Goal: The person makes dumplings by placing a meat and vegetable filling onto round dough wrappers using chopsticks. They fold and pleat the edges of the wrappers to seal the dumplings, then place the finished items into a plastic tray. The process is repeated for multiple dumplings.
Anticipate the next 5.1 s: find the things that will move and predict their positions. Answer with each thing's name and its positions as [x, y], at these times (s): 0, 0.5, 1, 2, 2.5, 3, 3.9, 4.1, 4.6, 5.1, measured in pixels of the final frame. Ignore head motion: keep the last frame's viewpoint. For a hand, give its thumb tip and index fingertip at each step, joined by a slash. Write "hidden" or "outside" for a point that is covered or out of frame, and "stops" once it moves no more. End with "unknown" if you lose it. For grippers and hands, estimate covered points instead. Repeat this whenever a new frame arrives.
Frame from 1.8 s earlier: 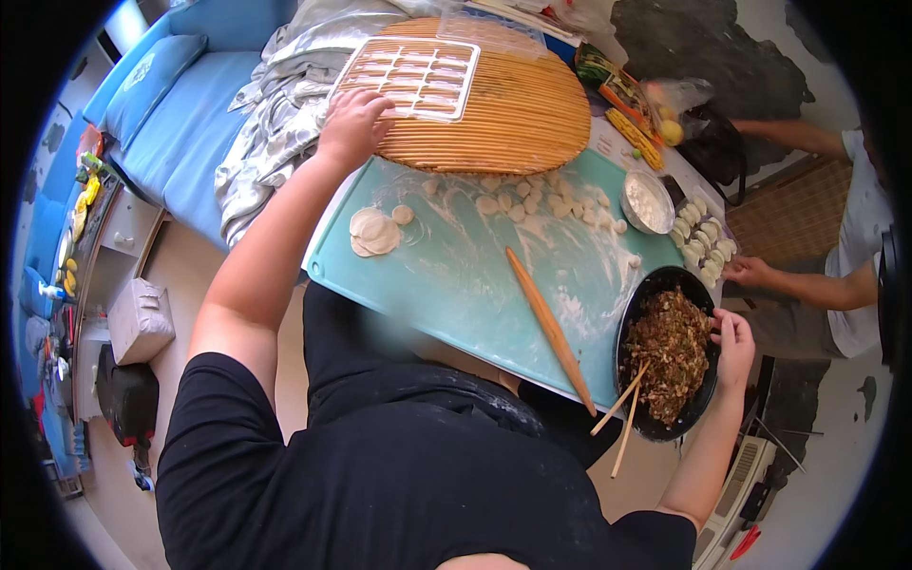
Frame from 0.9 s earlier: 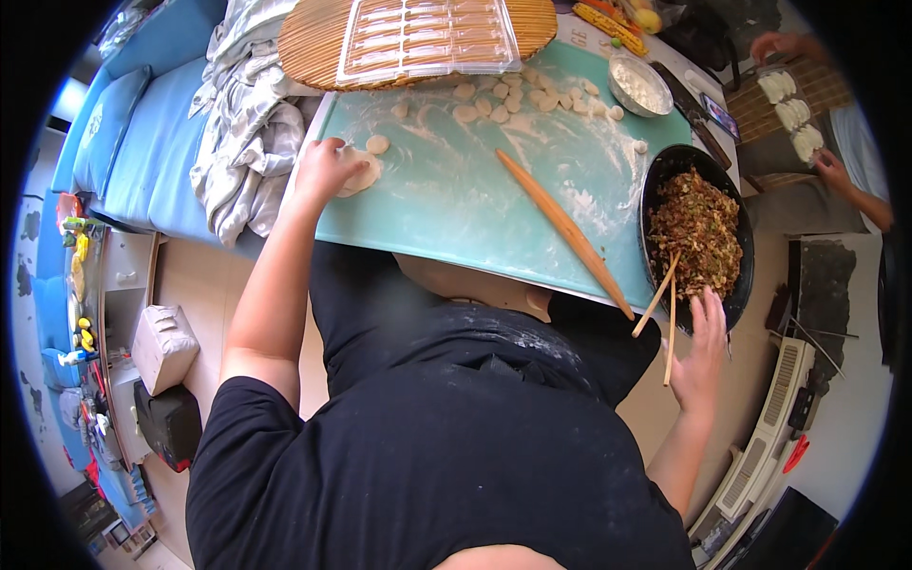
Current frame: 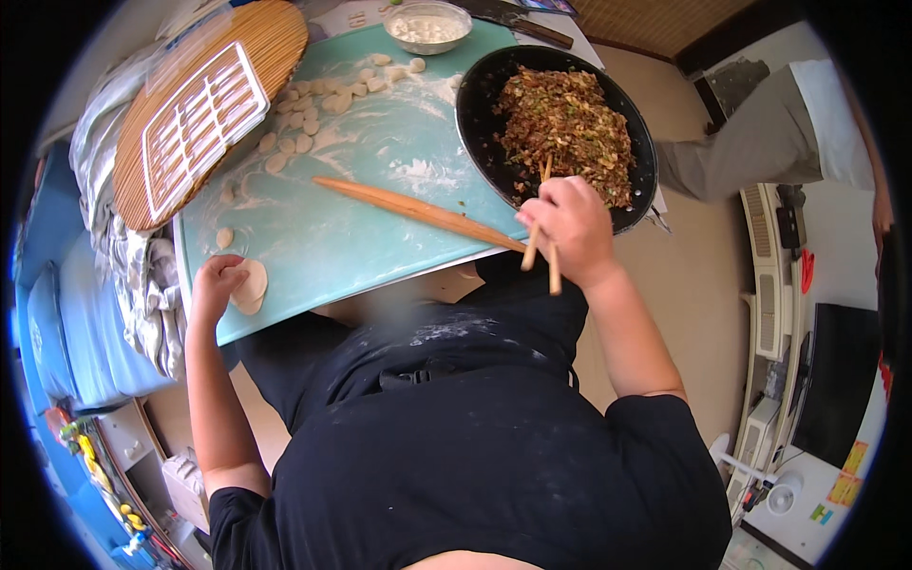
pair of wooden chopsticks: [543, 228] [646, 156] [596, 169] [603, 147] [624, 187] [633, 193] [559, 288] [622, 245] [629, 189] [630, 185]
round dough dumpling wrapper: [247, 278] [255, 244] [357, 216] [407, 240] [423, 237] [450, 228] [485, 181] [483, 181] [498, 198] [500, 211]
left hand: [243, 275]/[238, 265] [234, 235]/[238, 219] [334, 202]/[368, 181] [396, 217]/[421, 214] [418, 212]/[442, 212] [451, 202]/[470, 206] [448, 146]/[508, 154] [443, 150]/[498, 153] [459, 152]/[519, 172] [460, 156]/[523, 185]
right hand: [527, 219]/[536, 212] [613, 138]/[607, 142] [563, 146]/[560, 142] [571, 130]/[569, 137] [590, 168]/[585, 175] [619, 168]/[604, 179] [539, 290]/[555, 267] [626, 233]/[619, 225] [661, 158]/[640, 169] [669, 149]/[646, 166]

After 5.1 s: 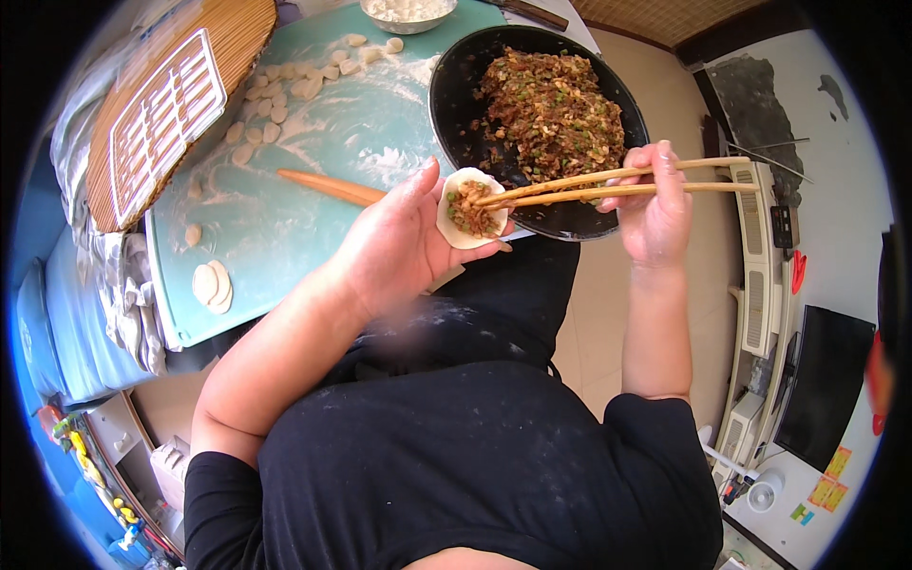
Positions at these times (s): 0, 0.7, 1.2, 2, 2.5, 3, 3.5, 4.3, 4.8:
pair of wooden chopsticks: [620, 182] [637, 192] [637, 239] [530, 344] [641, 202] [597, 300] [625, 260] [588, 175] [579, 179]
round dough dumpling wrapper: [472, 208] [453, 226] [470, 234] [424, 218] [418, 211] [420, 214] [412, 218] [415, 256] [417, 255]
left hand: [424, 151]/[497, 181] [416, 180]/[475, 204] [438, 192]/[486, 210] [366, 175]/[446, 185] [361, 168]/[440, 179] [360, 173]/[444, 181] [353, 172]/[437, 183] [353, 193]/[446, 220] [355, 197]/[446, 221]
right hand: [667, 147]/[640, 164] [613, 167]/[601, 176] [645, 211]/[623, 215] [511, 392]/[529, 349] [643, 176]/[627, 178] [636, 350]/[613, 291] [731, 278]/[673, 251] [643, 113]/[603, 147] [630, 120]/[594, 153]

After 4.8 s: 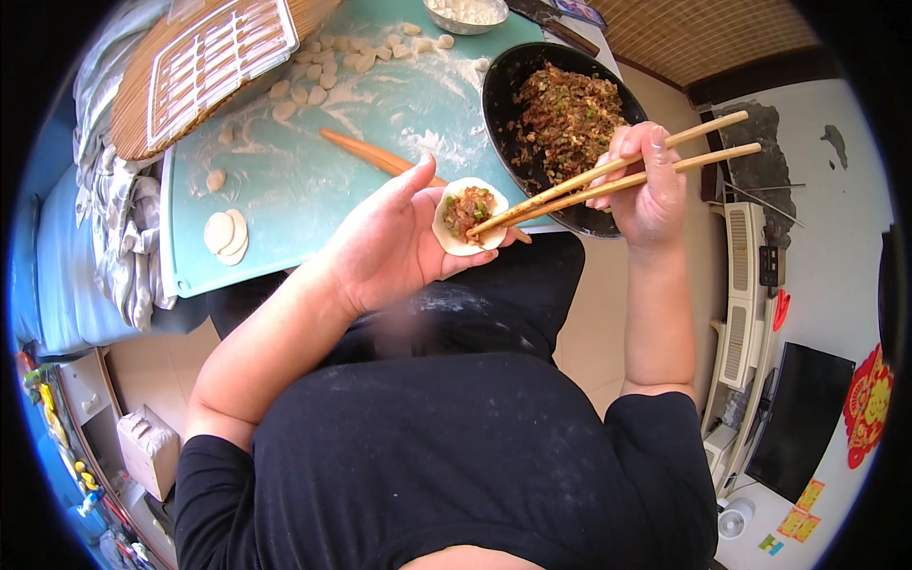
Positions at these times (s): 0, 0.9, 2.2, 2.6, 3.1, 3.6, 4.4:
pair of wooden chopsticks: [618, 172] [638, 226] [611, 193] [590, 193] [598, 199] [621, 197] [592, 234]
round dough dumpling wrapper: [470, 217] [458, 177] [476, 194] [472, 189] [462, 187] [446, 196] [458, 225]
left hand: [425, 152]/[499, 192] [409, 126]/[481, 147] [433, 140]/[499, 165] [429, 140]/[494, 159] [420, 141]/[480, 156] [412, 158]/[461, 171] [427, 184]/[475, 196]
right hand: [664, 132]/[633, 153] [707, 225]/[658, 212] [682, 176]/[647, 185] [654, 180]/[621, 187] [661, 181]/[627, 191] [592, 176]/[596, 181] [480, 265]/[471, 253]

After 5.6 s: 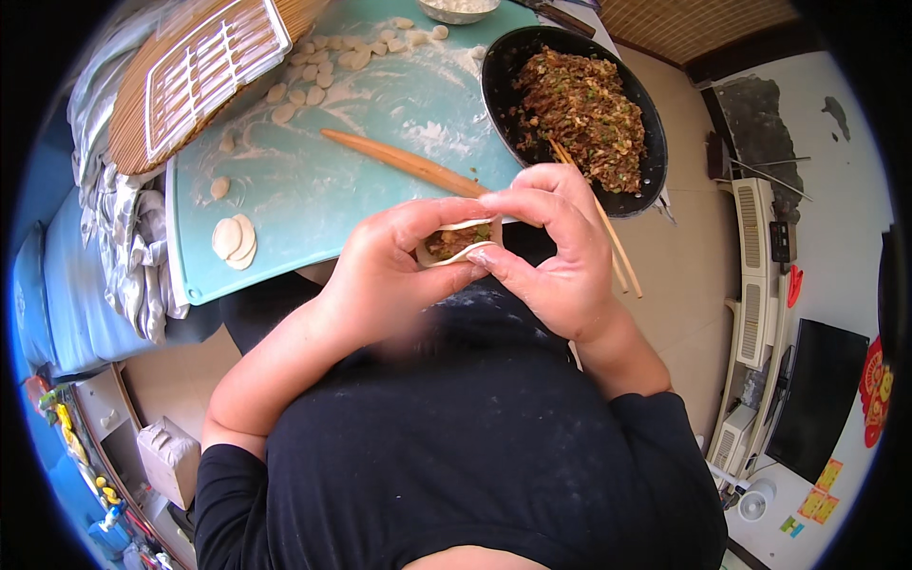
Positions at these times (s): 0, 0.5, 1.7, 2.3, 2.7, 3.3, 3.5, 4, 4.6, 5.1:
round dough dumpling wrapper: [459, 241] [449, 248] [455, 222] [454, 227] [450, 223] [442, 222] [443, 225] stops
left hand: [473, 273]/[476, 207] [482, 271]/[475, 173] [465, 260]/[461, 188] [443, 250]/[456, 193] [456, 255]/[456, 193] [461, 244]/[455, 188] [464, 246]/[458, 193] [467, 256]/[460, 198] [468, 253]/[462, 200] [470, 262]/[461, 198]
right hand: [486, 250]/[491, 210] [490, 250]/[480, 223] [495, 245]/[498, 227] [485, 240]/[499, 235] [498, 222]/[490, 202] [480, 231]/[490, 220] [481, 230]/[491, 219] [473, 236]/[461, 202] [474, 236]/[474, 208] [473, 234]/[473, 205]

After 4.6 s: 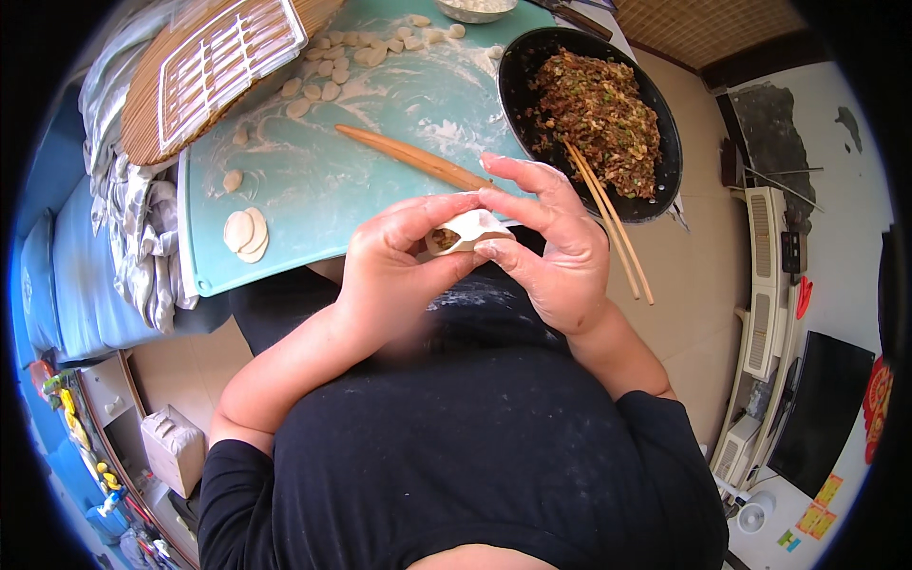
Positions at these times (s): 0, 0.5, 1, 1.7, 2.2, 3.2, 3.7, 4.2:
round dough dumpling wrapper: [466, 232] [461, 229] [478, 211] [488, 203] [487, 207] [483, 209] [480, 216] [482, 219]
left hand: [481, 255]/[476, 201] [482, 264]/[476, 199] [440, 202]/[439, 194] [466, 234]/[453, 206] [455, 227]/[450, 216] [455, 227]/[452, 203] [447, 228]/[446, 214] [449, 231]/[454, 206]
right hand: [488, 238]/[488, 210] [487, 236]/[487, 207] [485, 235]/[478, 183] [488, 228]/[500, 179] [487, 233]/[498, 189] [480, 232]/[488, 190] [481, 237]/[484, 192] [483, 238]/[482, 197]

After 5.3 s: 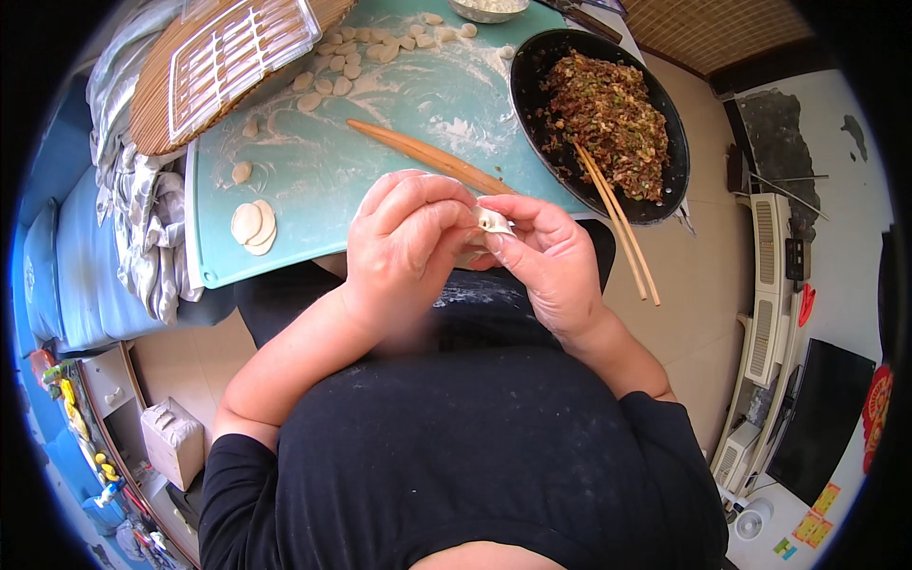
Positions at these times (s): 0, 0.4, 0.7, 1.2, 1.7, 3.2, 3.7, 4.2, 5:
round dough dumpling wrapper: [493, 222] [492, 224] [496, 217] [499, 226] [500, 241] [492, 237] [492, 238] [489, 241] [475, 236]
left hand: [464, 232]/[467, 215] [468, 236]/[479, 216] [459, 230]/[456, 178] [467, 251]/[474, 214] [464, 256]/[469, 233] [465, 270]/[465, 240] [471, 267]/[461, 243] [470, 271]/[457, 252] [467, 272]/[444, 217]
right hand: [495, 237]/[482, 200] [495, 240]/[481, 196] [510, 237]/[506, 189] [500, 247]/[506, 195] [503, 259]/[498, 209] [500, 254]/[487, 209] [498, 256]/[491, 206] [494, 261]/[491, 211] [480, 255]/[474, 204]

